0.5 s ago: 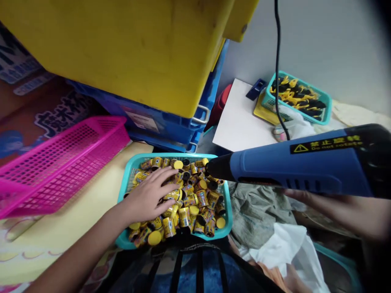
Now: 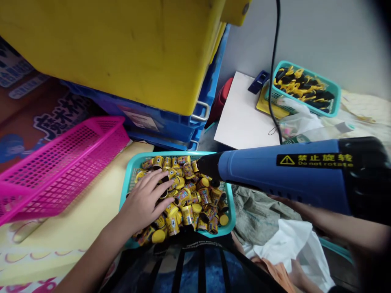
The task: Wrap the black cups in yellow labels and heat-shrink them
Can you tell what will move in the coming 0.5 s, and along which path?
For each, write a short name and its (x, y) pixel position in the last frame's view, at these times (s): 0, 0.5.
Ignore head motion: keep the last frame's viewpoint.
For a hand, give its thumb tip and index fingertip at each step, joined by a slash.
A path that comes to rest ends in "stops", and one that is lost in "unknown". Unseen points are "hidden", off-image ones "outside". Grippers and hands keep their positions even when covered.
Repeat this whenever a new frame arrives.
left hand: (170, 197)/(173, 182) (145, 193)/(152, 182)

